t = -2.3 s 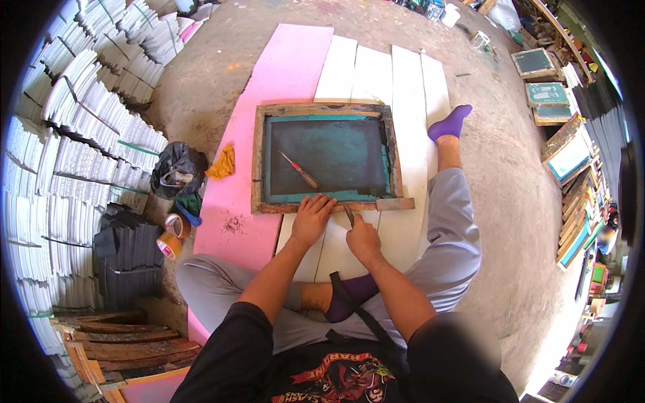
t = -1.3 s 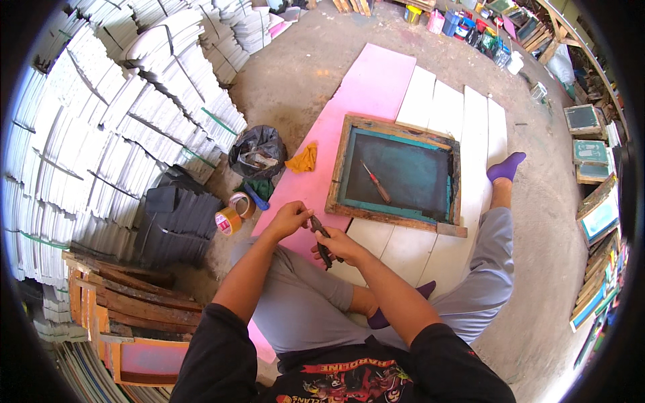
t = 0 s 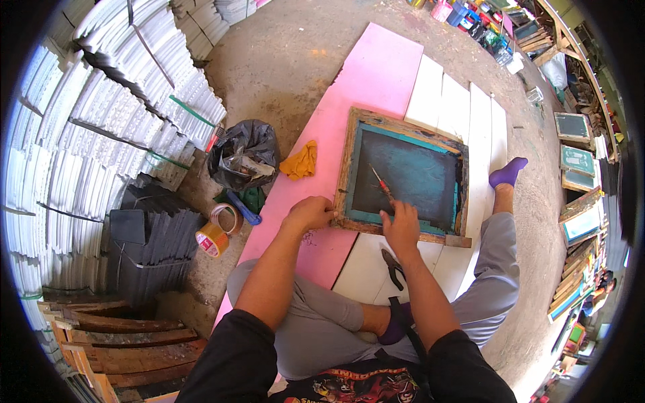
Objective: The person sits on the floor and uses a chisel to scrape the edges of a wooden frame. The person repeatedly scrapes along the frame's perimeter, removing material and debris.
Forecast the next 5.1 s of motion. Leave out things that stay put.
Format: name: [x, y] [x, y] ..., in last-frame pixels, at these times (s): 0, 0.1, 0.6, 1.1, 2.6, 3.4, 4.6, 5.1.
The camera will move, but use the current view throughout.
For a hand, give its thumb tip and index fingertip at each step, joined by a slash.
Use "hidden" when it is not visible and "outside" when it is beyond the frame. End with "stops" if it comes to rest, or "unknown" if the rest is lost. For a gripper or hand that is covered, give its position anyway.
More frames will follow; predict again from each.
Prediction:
red-handled screwdriver-like chisel: [384, 186] [385, 188] [376, 197] [370, 228] [353, 275] stops
black pliers: [393, 267] [393, 267] [393, 267] [393, 267] [382, 259] [349, 237] [348, 239] [336, 246]
left hand: [335, 216]/[329, 213] [334, 214]/[328, 211] [340, 226]/[329, 220] [332, 225]/[324, 221] [331, 221]/[326, 219] [332, 222]/[327, 219] [331, 221]/[330, 218] [330, 227]/[320, 231]
right hand: [383, 215]/[392, 206] [386, 206]/[395, 197] [383, 213]/[388, 206] [378, 236]/[380, 229] [377, 267]/[388, 263] [358, 250]/[361, 241] [354, 255]/[355, 238] [337, 260]/[340, 250]

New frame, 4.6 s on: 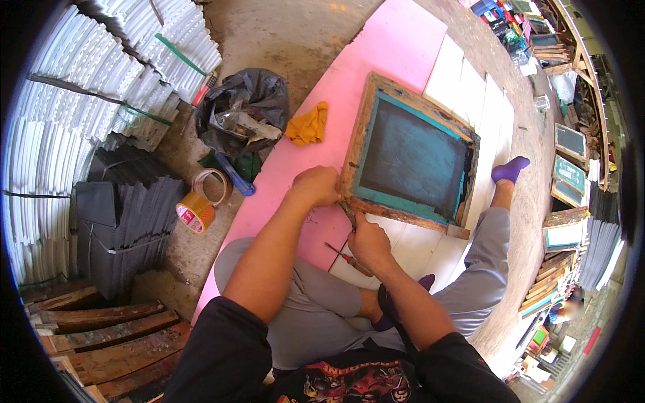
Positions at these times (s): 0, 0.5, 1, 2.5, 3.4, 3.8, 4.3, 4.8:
black pliers: [353, 219] [341, 226] [347, 232] [335, 224] [371, 236] [378, 234] [379, 246] [386, 250]
left hand: [333, 195]/[331, 190] [333, 202]/[321, 205] [313, 199]/[296, 203] [326, 201]/[314, 204] [347, 197]/[331, 196] [335, 197]/[330, 193] [325, 192]/[319, 191] [333, 190]/[324, 191]
right hand: [355, 235]/[356, 216] [337, 240]/[339, 228] [337, 232]/[336, 232] [328, 232]/[336, 234] [361, 242]/[370, 239] [365, 237]/[376, 232] [351, 260]/[362, 248] [339, 217]/[349, 203]

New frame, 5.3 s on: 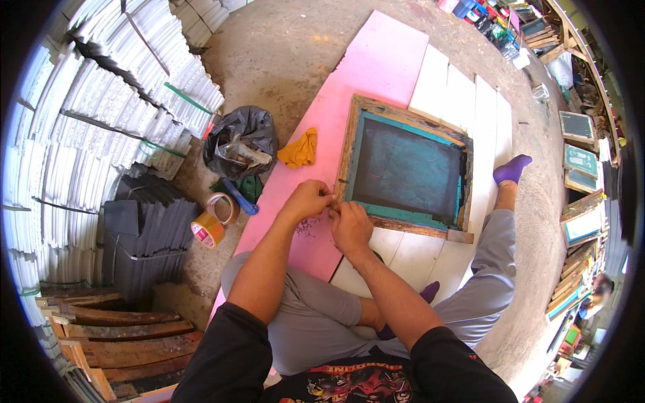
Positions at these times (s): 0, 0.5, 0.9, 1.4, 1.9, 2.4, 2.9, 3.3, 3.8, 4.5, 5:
left hand: [333, 198]/[328, 200] [331, 203]/[322, 201] [326, 209]/[320, 208] [324, 217]/[323, 211] [326, 215]/[323, 212] [328, 214]/[322, 212] [323, 220]/[323, 212] [323, 221]/[324, 213] [322, 218]/[325, 212] [278, 185]/[274, 187] [321, 210]/[316, 208]
right hand: [333, 213]/[338, 209] [325, 242]/[326, 238] [332, 227]/[339, 218] [337, 220]/[342, 215] [339, 218]/[345, 216] [342, 228]/[347, 223] [336, 221]/[337, 215] [337, 220]/[340, 215] [368, 213]/[370, 211] [260, 149]/[260, 142] [344, 222]/[348, 218]

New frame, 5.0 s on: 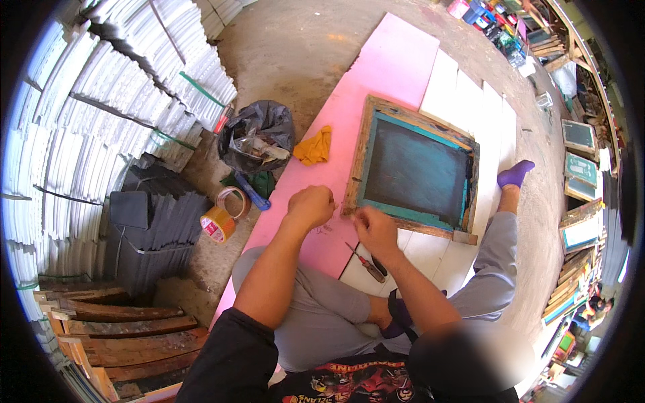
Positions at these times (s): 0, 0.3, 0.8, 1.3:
red-handled screwdriver-like chisel: [366, 263] [368, 265] [382, 237] [372, 221]
left hand: [333, 207]/[328, 205] [335, 211]/[332, 207] [331, 218]/[332, 213] [333, 226]/[334, 219]
right hand: [355, 220]/[359, 217] [357, 261]/[364, 255] [367, 230]/[368, 222] [366, 234]/[362, 219]

